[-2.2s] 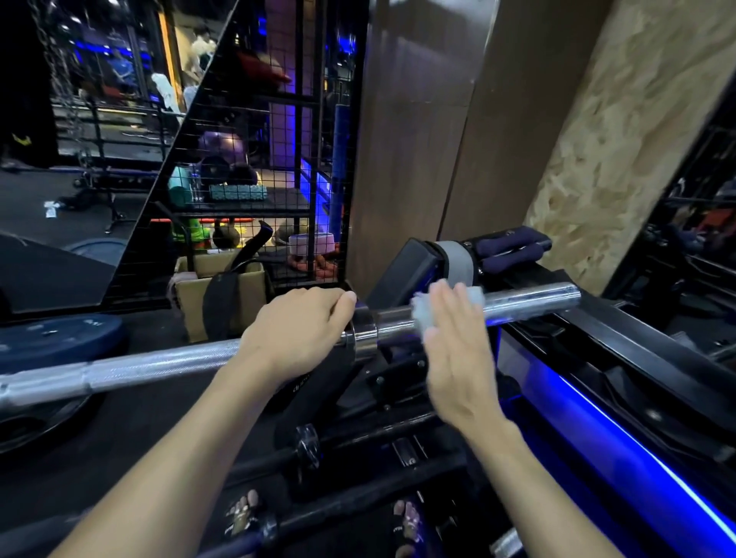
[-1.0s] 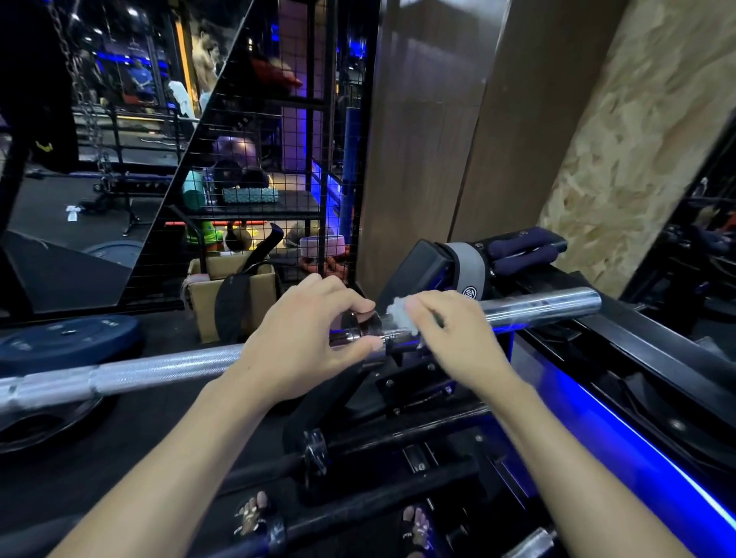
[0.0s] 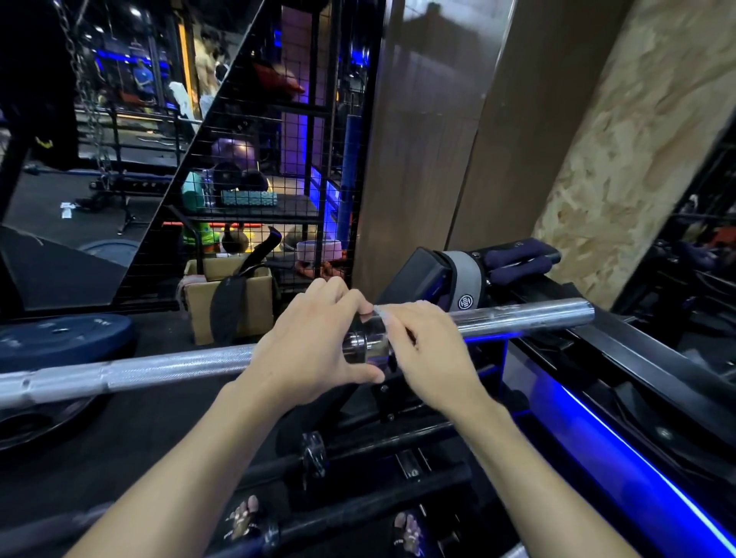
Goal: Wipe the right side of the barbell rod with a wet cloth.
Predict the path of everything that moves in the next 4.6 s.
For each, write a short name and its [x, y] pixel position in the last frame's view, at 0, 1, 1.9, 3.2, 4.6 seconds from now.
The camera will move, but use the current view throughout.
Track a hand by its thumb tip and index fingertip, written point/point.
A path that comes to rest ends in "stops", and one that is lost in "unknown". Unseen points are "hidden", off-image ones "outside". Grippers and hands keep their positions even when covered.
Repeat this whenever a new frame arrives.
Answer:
light blue cloth: [381, 315] [438, 314] [449, 310] [512, 291] [480, 290]
left hand: [390, 373]/[374, 305] [390, 371]/[371, 304] [386, 380]/[369, 311] [375, 396]/[357, 313] [397, 370]/[371, 304]
right hand: [393, 315]/[390, 341] [447, 315]/[438, 298] [455, 286]/[451, 295] [527, 284]/[518, 307] [470, 292]/[463, 285]

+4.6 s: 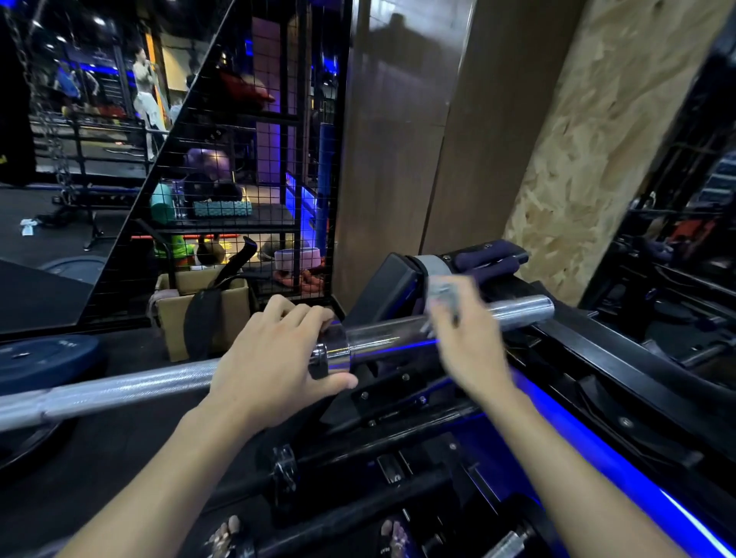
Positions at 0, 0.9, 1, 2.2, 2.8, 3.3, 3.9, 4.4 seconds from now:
light blue cloth: [442, 295] [481, 288] [400, 330] [441, 314] [422, 324] [499, 299] [437, 319] [413, 326]
left hand: [361, 379]/[335, 313] [355, 363]/[336, 330] [354, 366]/[337, 328] [360, 386]/[337, 321] [356, 387]/[334, 323] [366, 375]/[341, 325] [365, 383]/[340, 325] [362, 346]/[335, 313]
right hand: [432, 296]/[425, 290] [499, 266]/[484, 257] [413, 325]/[392, 310] [467, 314]/[457, 305] [422, 332]/[425, 315] [509, 290]/[496, 306] [451, 321]/[441, 312] [424, 326]/[409, 313]

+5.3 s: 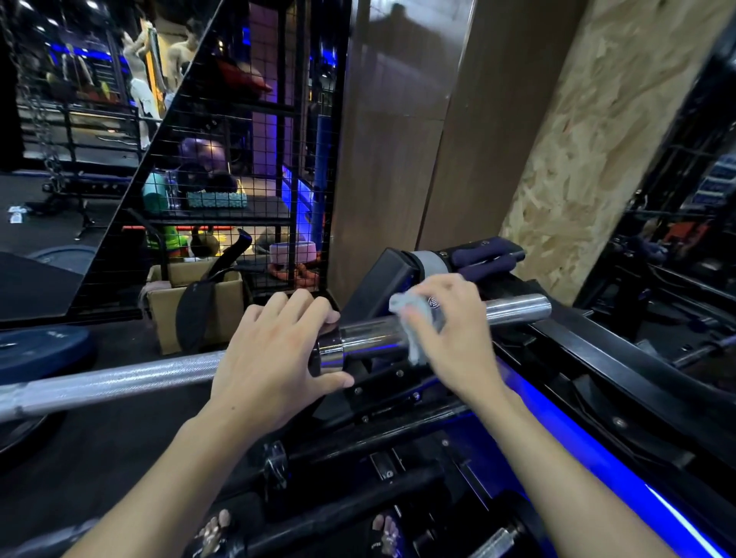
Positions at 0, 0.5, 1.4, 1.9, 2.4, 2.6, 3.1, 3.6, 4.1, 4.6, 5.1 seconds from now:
light blue cloth: [414, 318] [471, 309] [400, 303] [422, 303] [386, 317] [453, 303] [423, 291] [386, 325] [363, 325] [409, 307] [448, 320]
left hand: [355, 383]/[330, 324] [351, 391]/[332, 327] [376, 345]/[352, 322] [376, 350]/[354, 321] [369, 365]/[345, 329] [369, 363]/[347, 326] [368, 345]/[362, 284] [364, 347]/[351, 264] [359, 358]/[355, 275] [358, 361]/[360, 290] [349, 360]/[366, 325]
right hand: [407, 305]/[404, 302] [466, 284]/[471, 300] [416, 303]/[410, 300] [439, 306]/[419, 284] [386, 324]/[374, 303] [464, 317]/[446, 297] [436, 291]/[447, 279] [410, 330]/[399, 306] [387, 348]/[373, 320] [444, 338]/[418, 304] [465, 315]/[449, 291]

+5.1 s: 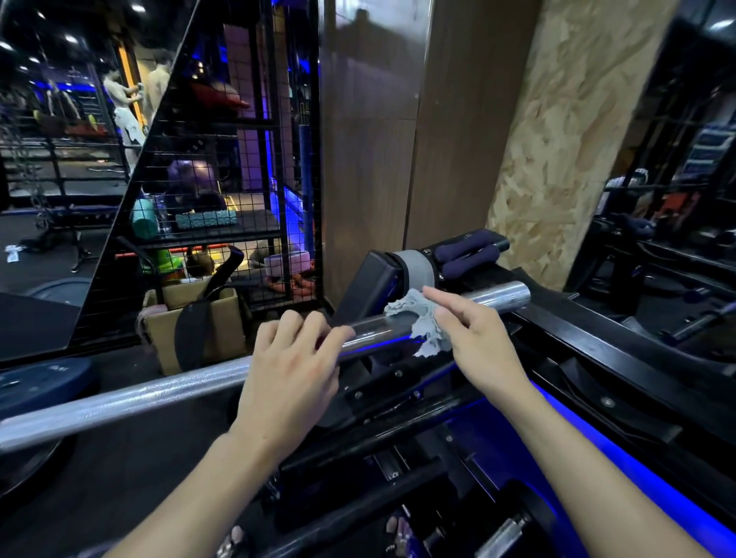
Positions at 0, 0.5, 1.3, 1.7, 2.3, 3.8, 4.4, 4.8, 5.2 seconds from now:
light blue cloth: [422, 319] [421, 369] [565, 471] [538, 457] [473, 408] [392, 314] [505, 278] [500, 278] [509, 284]
left hand: [327, 368]/[339, 332] [437, 379]/[420, 387] [582, 382]/[498, 433] [472, 412]/[480, 453] [489, 387]/[492, 393] [325, 284]/[339, 272] [417, 306]/[393, 324] [421, 303]/[398, 325] [414, 297]/[391, 326]
right hand: [437, 312]/[420, 290] [444, 367]/[436, 334] [603, 455]/[601, 456] [594, 393]/[591, 411] [541, 350]/[490, 357] [355, 330]/[345, 319] [516, 280]/[506, 291] [510, 275]/[502, 293] [484, 285]/[469, 286]

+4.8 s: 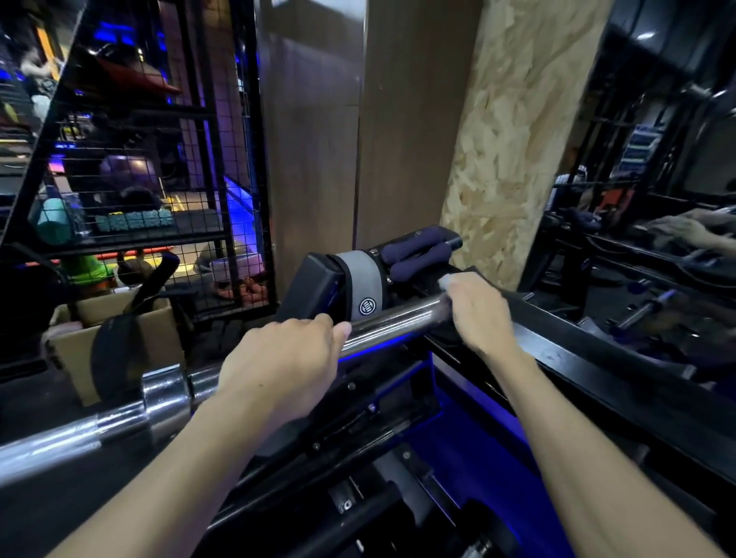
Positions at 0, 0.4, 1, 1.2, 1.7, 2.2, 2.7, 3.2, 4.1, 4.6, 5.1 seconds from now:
light blue cloth: [447, 282] [457, 290] [452, 286] [437, 305] [473, 293] [436, 299] [450, 294] [450, 292] [467, 295] [434, 314] [473, 294]
left hand: [348, 321]/[323, 348] [340, 312]/[314, 350] [330, 306]/[308, 338] [331, 312]/[310, 359] [365, 339]/[345, 321] [357, 324]/[339, 334] [347, 310]/[324, 353] [369, 348]/[348, 323] [359, 319]/[330, 355] [363, 348]/[349, 322] [355, 329]/[333, 348]
right hand: [457, 278]/[450, 299] [427, 293]/[412, 293] [459, 286]/[453, 270] [435, 317]/[423, 291] [478, 274]/[464, 268] [437, 305]/[426, 279] [446, 307]/[441, 281] [460, 290]/[448, 280] [449, 307]/[437, 280] [411, 323]/[404, 287] [467, 295]/[464, 269]

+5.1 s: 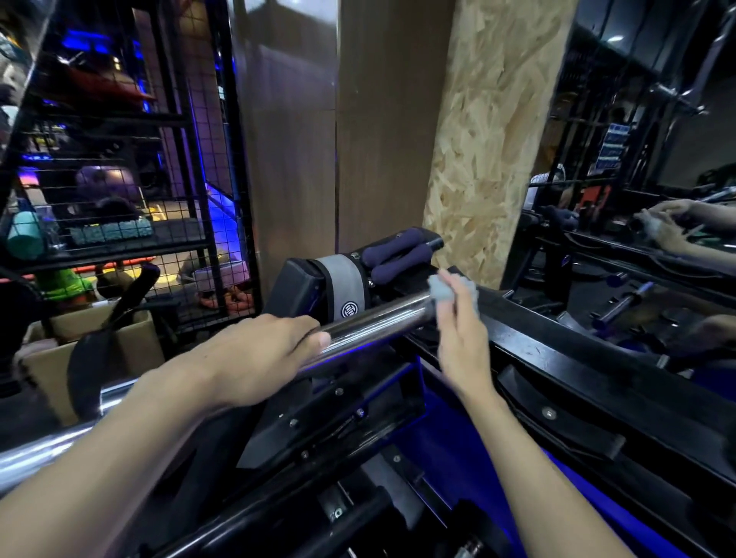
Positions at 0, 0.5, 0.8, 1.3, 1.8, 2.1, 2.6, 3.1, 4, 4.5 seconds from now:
light blue cloth: [451, 293] [441, 291] [433, 304] [429, 304] [372, 337] [423, 298] [379, 312] [377, 310] [298, 359] [407, 308]
left hand: [330, 334]/[309, 354] [334, 365]/[313, 340] [337, 355]/[318, 363] [316, 380]/[306, 332] [304, 339]/[299, 374] [273, 333]/[282, 311] [130, 433]/[137, 375] [106, 407]/[142, 361] [106, 399]/[147, 364] [122, 362]/[152, 363]
right hand: [445, 295]/[441, 270] [445, 294]/[436, 270] [420, 312]/[405, 291] [425, 298]/[421, 277] [361, 350]/[346, 309] [430, 289]/[423, 269] [360, 327]/[358, 323] [377, 298]/[369, 321] [322, 352]/[309, 323] [418, 309]/[416, 286]

